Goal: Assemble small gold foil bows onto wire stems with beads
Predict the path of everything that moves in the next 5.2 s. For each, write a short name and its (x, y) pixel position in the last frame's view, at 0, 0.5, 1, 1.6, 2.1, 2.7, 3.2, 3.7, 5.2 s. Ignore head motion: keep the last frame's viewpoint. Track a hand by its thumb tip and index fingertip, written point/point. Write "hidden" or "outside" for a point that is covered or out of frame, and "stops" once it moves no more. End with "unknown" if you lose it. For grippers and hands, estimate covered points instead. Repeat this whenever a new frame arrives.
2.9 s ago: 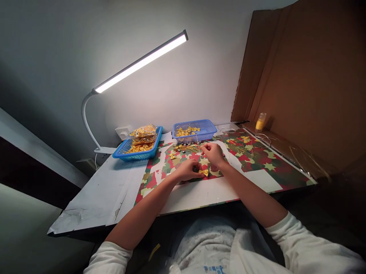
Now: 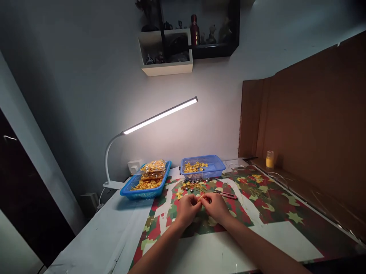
gold foil bow sprig on beaded wire stem: (200, 199) (200, 198) (193, 195) (190, 193) (185, 191) (190, 197) (191, 196) (193, 197) (198, 189)
left hand: (203, 202)/(200, 207) (206, 199)/(198, 206) (196, 193)/(191, 198) (191, 193)/(189, 196) (187, 189)/(185, 193) (187, 198)/(186, 201) (191, 196)/(185, 199) (194, 196)/(188, 200) (197, 191)/(193, 193)
right hand: (202, 198)/(201, 204) (201, 196)/(202, 199) (213, 185)/(213, 188) (220, 175)/(220, 181) (222, 173)/(221, 176) (215, 177)/(214, 179) (224, 178)/(221, 178) (219, 173)/(217, 173) (207, 191)/(210, 203)

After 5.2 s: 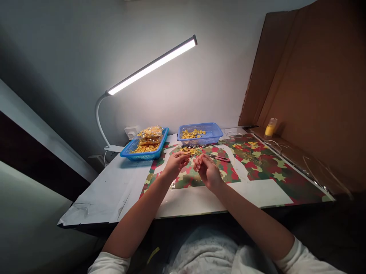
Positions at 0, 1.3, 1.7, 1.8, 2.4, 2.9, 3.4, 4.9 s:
gold foil bow sprig on beaded wire stem: (192, 153) (200, 163) (202, 167) (202, 171) (197, 161) (195, 157) (197, 160) (200, 163)
left hand: (191, 154)/(187, 156) (198, 165)/(195, 164) (199, 168)/(194, 169) (200, 172)/(194, 173) (196, 162)/(193, 163) (195, 160)/(191, 162) (197, 163)/(194, 166) (200, 167)/(196, 169)
right hand: (200, 154)/(202, 164) (196, 154)/(200, 160) (220, 138)/(217, 144) (225, 136)/(222, 142) (210, 151)/(215, 159) (209, 158)/(210, 164) (200, 165)/(214, 165) (202, 161)/(213, 164)

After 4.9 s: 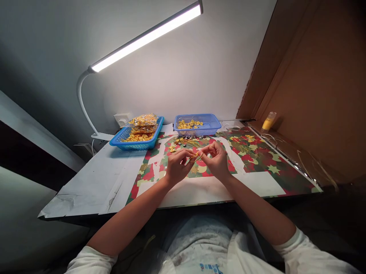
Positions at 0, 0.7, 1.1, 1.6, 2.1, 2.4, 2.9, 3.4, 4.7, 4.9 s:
left hand: (198, 158)/(194, 161) (198, 158)/(192, 161) (198, 159)/(192, 161) (196, 157)/(192, 160) (198, 158)/(193, 161) (196, 155)/(193, 159) (195, 155)/(193, 158) (200, 160)/(197, 156) stops
right hand: (200, 153)/(212, 155) (198, 157)/(211, 156) (203, 161)/(216, 159) (204, 159)/(215, 157) (200, 158)/(213, 161) (200, 157)/(212, 158) (200, 157)/(208, 157) (200, 155)/(207, 157) (201, 153)/(204, 155) (200, 153)/(204, 155)

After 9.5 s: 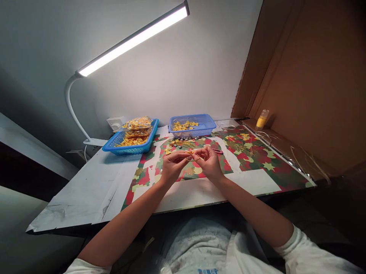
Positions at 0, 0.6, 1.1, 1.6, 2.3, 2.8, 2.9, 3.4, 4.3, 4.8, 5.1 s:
gold foil bow sprig on beaded wire stem: (192, 153) (192, 154) (191, 154) (189, 159) (190, 160) (180, 150) (179, 149) (178, 148) (191, 156) (186, 153) (187, 154)
left hand: (192, 158)/(191, 156) (192, 158)/(190, 155) (190, 156)/(186, 153) (192, 159)/(190, 159) (193, 159)/(191, 163) (182, 149)/(180, 151) (179, 148)/(178, 149) (179, 149)/(177, 152) (190, 156)/(188, 157) (186, 154)/(183, 157) (186, 154)/(185, 157)
right hand: (193, 154)/(201, 156) (192, 155)/(201, 156) (191, 155)/(201, 156) (190, 157)/(202, 157) (191, 158)/(201, 159) (220, 139)/(225, 149) (225, 139)/(230, 148) (228, 143)/(233, 151) (196, 145)/(195, 149) (200, 153)/(200, 154) (197, 161)/(197, 163)

